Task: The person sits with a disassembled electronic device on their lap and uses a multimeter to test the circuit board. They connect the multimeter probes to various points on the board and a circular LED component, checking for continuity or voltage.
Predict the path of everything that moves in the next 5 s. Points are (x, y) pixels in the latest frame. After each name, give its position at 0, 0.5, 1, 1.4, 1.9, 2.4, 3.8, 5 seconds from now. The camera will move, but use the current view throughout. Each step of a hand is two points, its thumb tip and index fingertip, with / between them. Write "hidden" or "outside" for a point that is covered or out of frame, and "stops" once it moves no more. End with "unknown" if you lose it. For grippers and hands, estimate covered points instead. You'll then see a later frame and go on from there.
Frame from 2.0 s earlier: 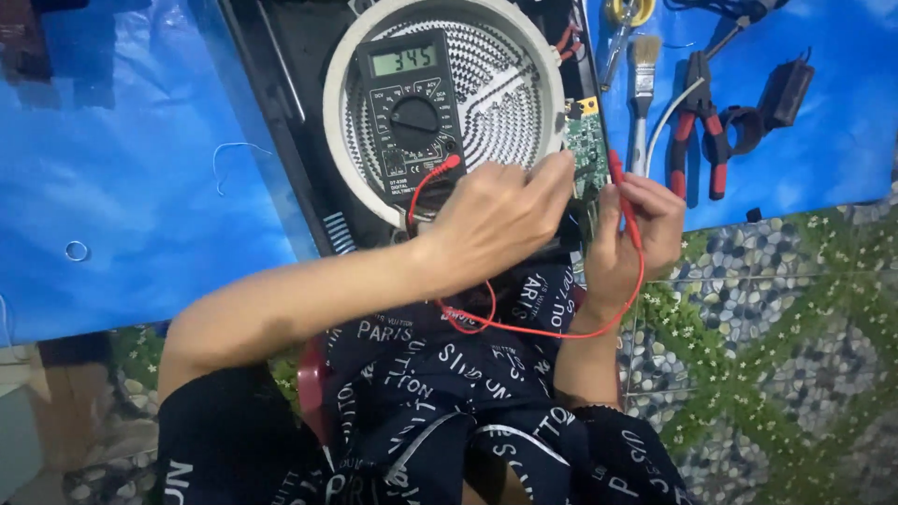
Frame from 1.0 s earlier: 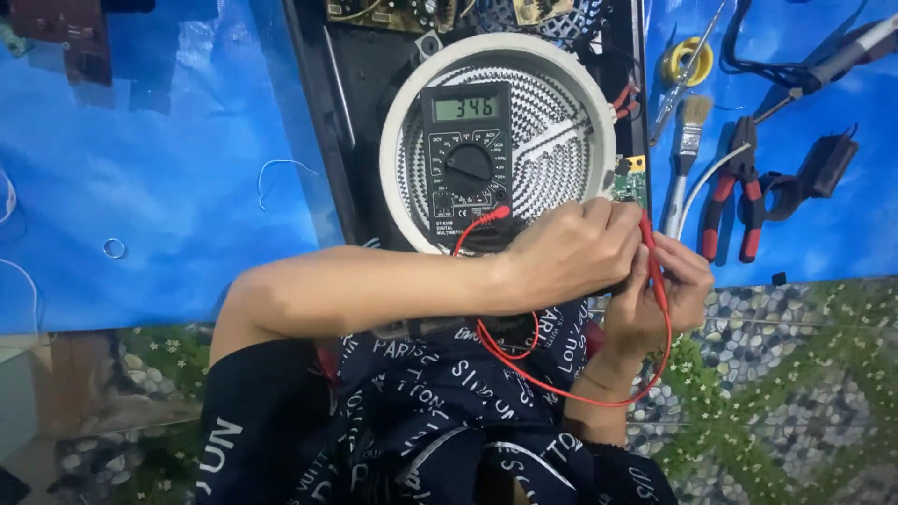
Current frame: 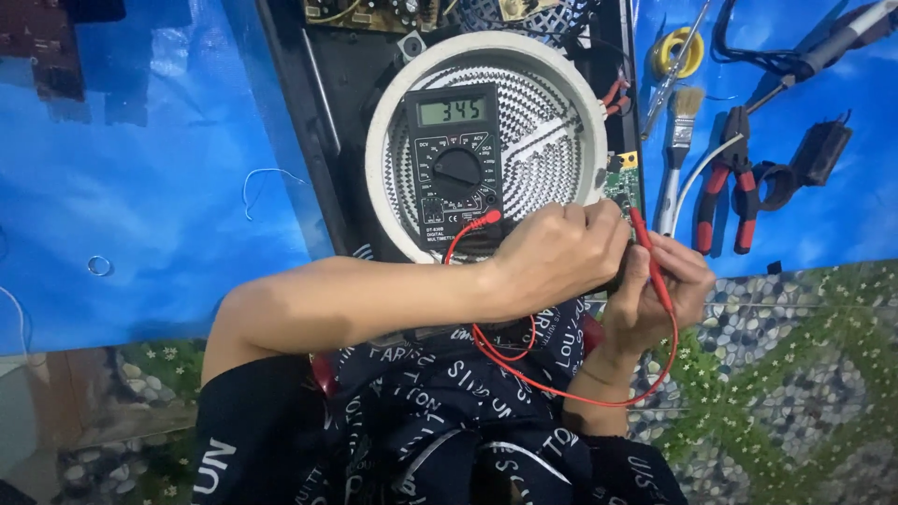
red multimeter probe: (648, 252) (652, 259) (647, 254) (652, 251) (658, 275) (656, 285) (642, 273) (652, 253)
left hand: (600, 229)/(592, 228) (599, 232)/(602, 219) (592, 231)/(594, 218) (596, 231)/(606, 213) (600, 216)/(593, 216) (601, 186)/(612, 181) (583, 198)/(584, 182) (591, 176)/(591, 186)
right hand: (641, 247)/(654, 257) (640, 244)/(654, 258) (635, 242)/(650, 256) (642, 244)/(655, 256) (657, 259)/(660, 272) (656, 270)/(655, 281) (631, 262)/(642, 265) (652, 256)/(647, 242)

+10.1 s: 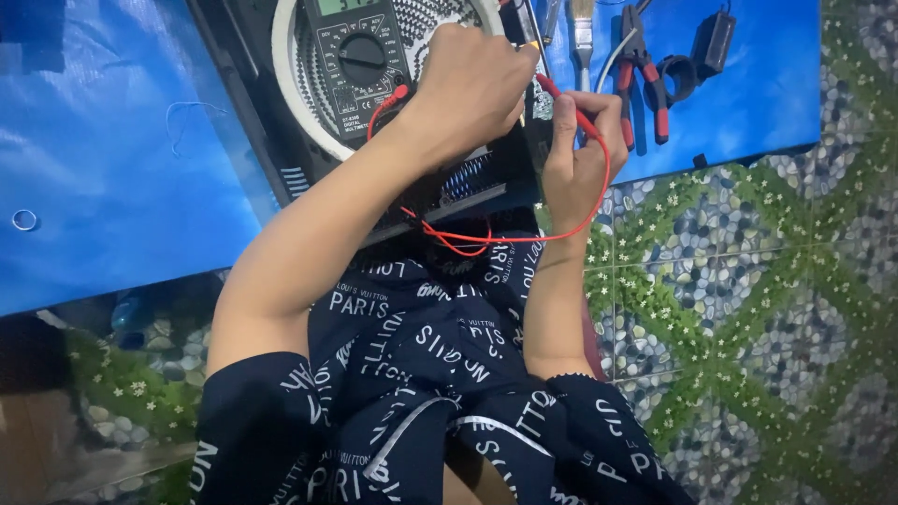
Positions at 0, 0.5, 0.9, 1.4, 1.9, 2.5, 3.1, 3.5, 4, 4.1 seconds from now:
right hand: (569, 99)/(564, 103) (569, 97)/(568, 99) (565, 97)/(570, 96) (570, 98)/(569, 109) (581, 103)/(576, 119) (581, 102)/(575, 114) stops

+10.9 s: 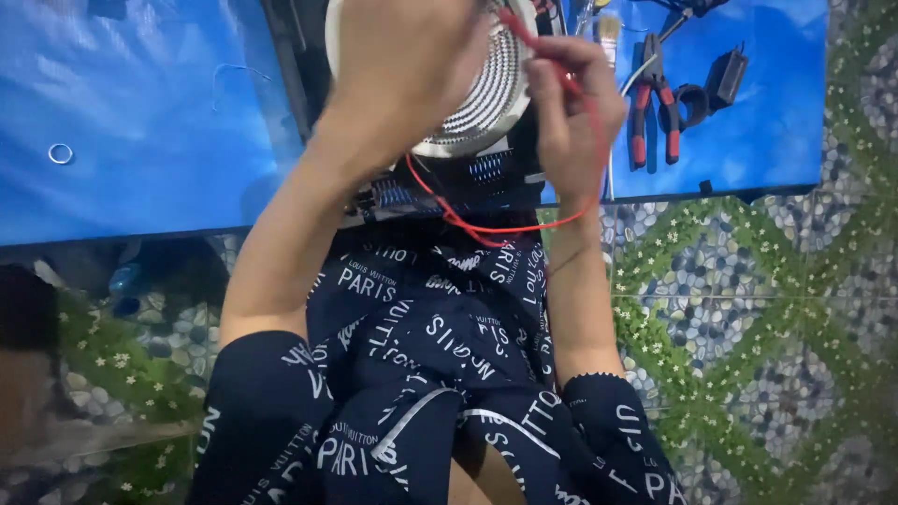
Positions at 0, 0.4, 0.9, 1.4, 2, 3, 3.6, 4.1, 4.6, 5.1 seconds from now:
red multimeter probe: (544, 53) (454, 75) (458, 72) (418, 196) (408, 185) (412, 189) (504, 148) (528, 144) (564, 181) (618, 116)
black multimeter probe: hidden (359, 89) (367, 78) (350, 173) (342, 195) (330, 148) (266, 54) (279, 106) (293, 140) (394, 175)
opened black cooktop with round coil: (414, 42) (414, 42) (414, 42) (414, 42) (414, 42) (414, 42) (419, 55) (406, 59) (380, 55) (434, 44)
left hand: (459, 18)/outside (366, 87)/(368, 68) (377, 87)/(378, 60) (350, 186)/(349, 172) (351, 194)/(351, 185) (328, 166)/(324, 143) (281, 54)/(262, 51) (290, 101)/(278, 140) (310, 144)/(298, 167) (413, 169)/(403, 184)
right hand: (536, 61)/(536, 46) (457, 90)/(457, 71) (430, 111)/(456, 71) (403, 198)/(405, 189) (391, 184)/(397, 175) (398, 195)/(401, 185) (493, 161)/(490, 151) (515, 144)/(512, 140) (551, 170)/(555, 174) (588, 100)/(612, 102)

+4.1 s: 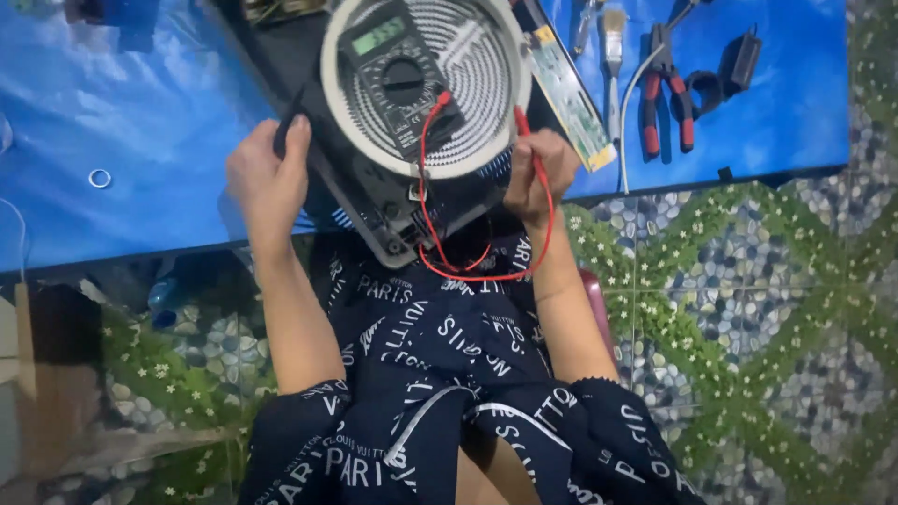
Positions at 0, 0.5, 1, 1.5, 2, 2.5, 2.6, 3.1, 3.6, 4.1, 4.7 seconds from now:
red multimeter probe: (530, 144) (570, 179) (622, 110) (592, 152) (458, 164) (530, 172) (533, 171) (499, 203) (435, 157) (401, 159) (395, 149)
black multimeter probe: (289, 123) (304, 155) (401, 183) (384, 172) (363, 159) (434, 184) (443, 183) (410, 225) (359, 169) (338, 169) (338, 164)
opened black cooktop with round coil: (407, 70) (382, 67) (433, 53) (448, 48) (446, 62) (470, 68) (471, 69) (463, 80) stops
brown circuit board: (285, 8) (285, 8) (285, 8) (285, 8) (285, 8) (285, 8) (285, 8) (285, 8) (285, 8) (353, 121) (357, 125)
left hand: (299, 118)/(290, 156) (320, 157)/(311, 180) (419, 176)/(411, 191) (414, 175)/(424, 183) (381, 169)/(387, 155) (456, 201)/(451, 187) (459, 203)/(456, 188) (430, 253)/(407, 225) (382, 196)/(359, 183) (354, 186)/(335, 172) (354, 185)/(336, 169)
right hand: (518, 145)/(515, 141) (556, 168)/(560, 172) (591, 96)/(615, 97) (554, 133)/(577, 137) (433, 180)/(448, 183) (501, 181)/(521, 187) (504, 181)/(523, 183) (526, 286)/(510, 217) (425, 171)/(422, 148) (388, 166)/(388, 156) (391, 153)/(389, 147)

